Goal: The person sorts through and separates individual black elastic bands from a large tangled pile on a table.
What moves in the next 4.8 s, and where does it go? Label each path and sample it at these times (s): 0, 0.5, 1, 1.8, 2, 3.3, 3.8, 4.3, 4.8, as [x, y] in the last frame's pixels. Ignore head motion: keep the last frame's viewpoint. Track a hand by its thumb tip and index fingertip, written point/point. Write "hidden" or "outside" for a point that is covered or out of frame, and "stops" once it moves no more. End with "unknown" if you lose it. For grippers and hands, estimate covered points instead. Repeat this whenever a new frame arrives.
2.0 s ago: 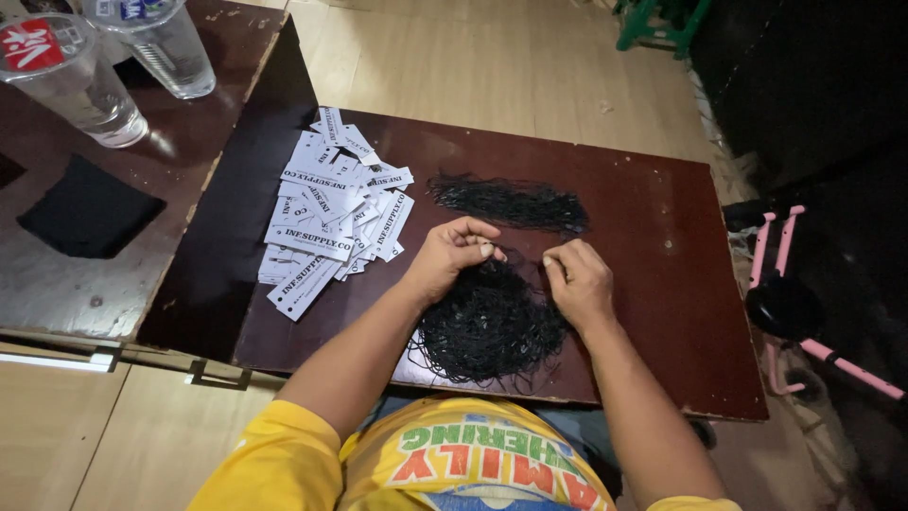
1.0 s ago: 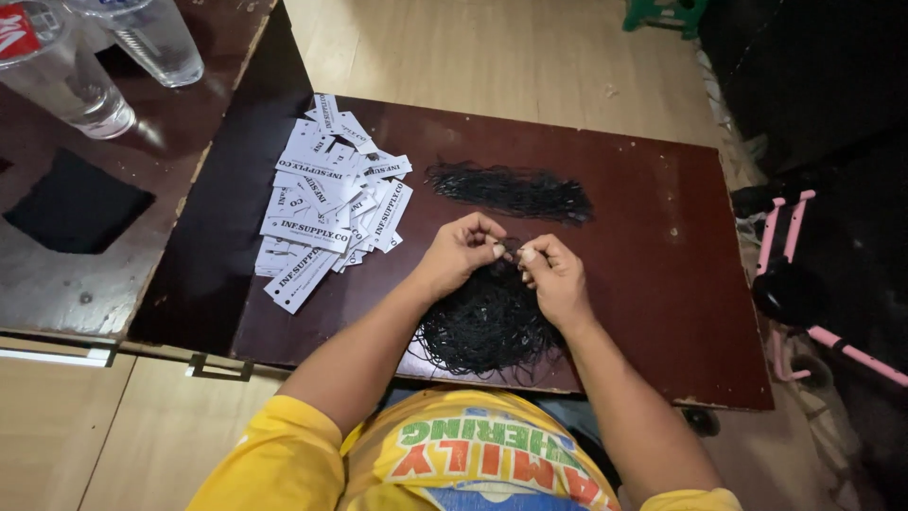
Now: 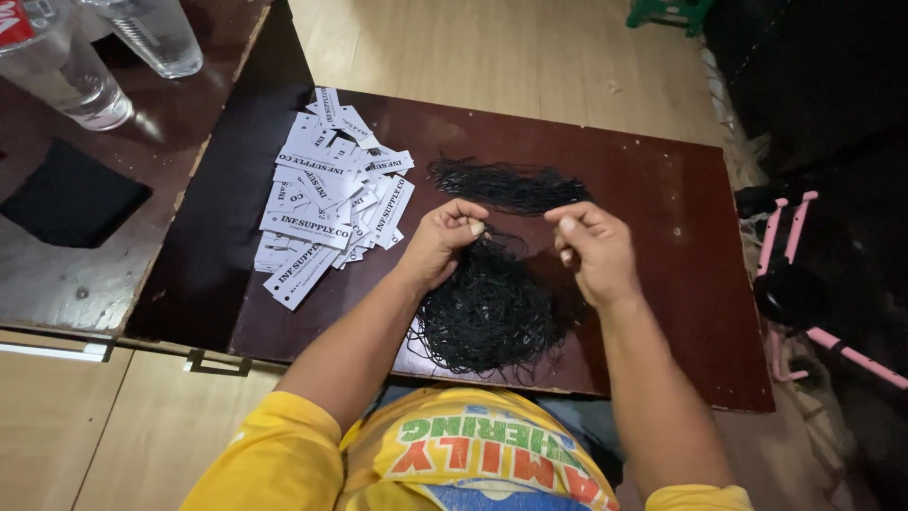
left hand: [484, 229]/[485, 210] [485, 232]/[485, 215] [492, 235]/[497, 218] [522, 270]/[526, 256] [504, 244]/[509, 242] [496, 245]/[502, 242] [501, 249]/[507, 243] [513, 257]/[512, 252] [505, 248]/[509, 247]
right hand: [562, 222]/[554, 213] [591, 212]/[595, 192] [585, 211]/[586, 192] [581, 209]/[580, 190] [583, 242]/[575, 222] [516, 251]/[513, 252] [541, 237]/[535, 242] [544, 235]/[538, 237] [523, 251]/[521, 248]

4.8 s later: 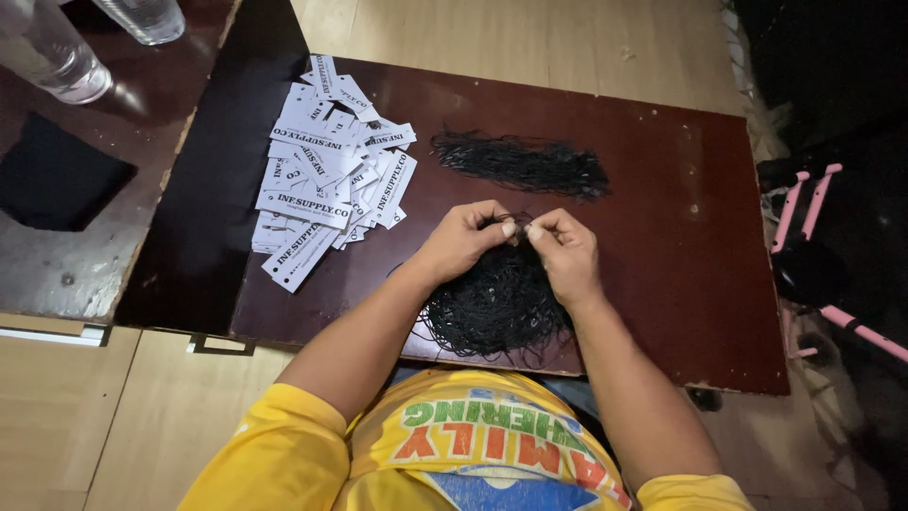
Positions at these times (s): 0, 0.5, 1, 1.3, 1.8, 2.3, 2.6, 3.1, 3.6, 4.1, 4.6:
left hand: [513, 229]/[516, 227] [512, 231]/[514, 225] [507, 221]/[511, 220] [512, 231]/[515, 227] [515, 224]/[514, 208] [521, 233]/[515, 234] stops

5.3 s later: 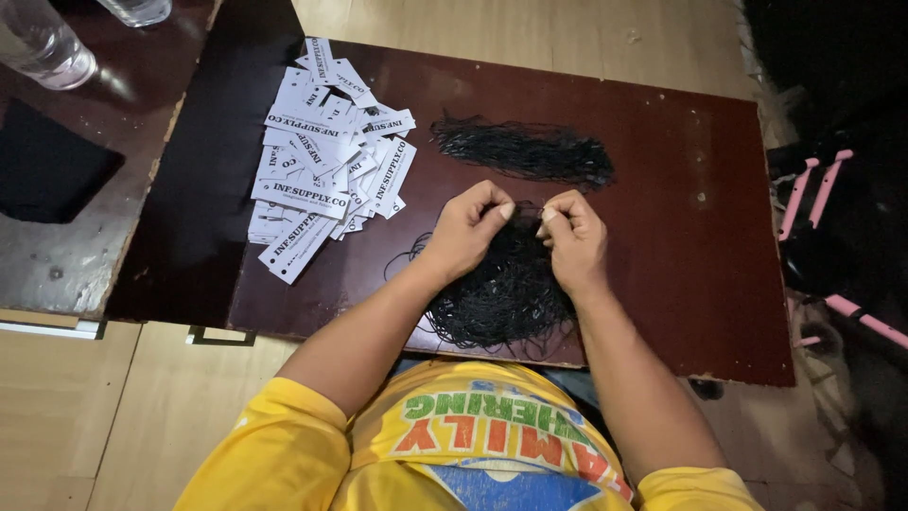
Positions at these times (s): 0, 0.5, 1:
left hand: [508, 207]/[512, 209] [517, 219]/[519, 218] [520, 220]/[520, 219]
right hand: [549, 211]/[544, 217] [531, 218]/[529, 218] [532, 218]/[528, 220]

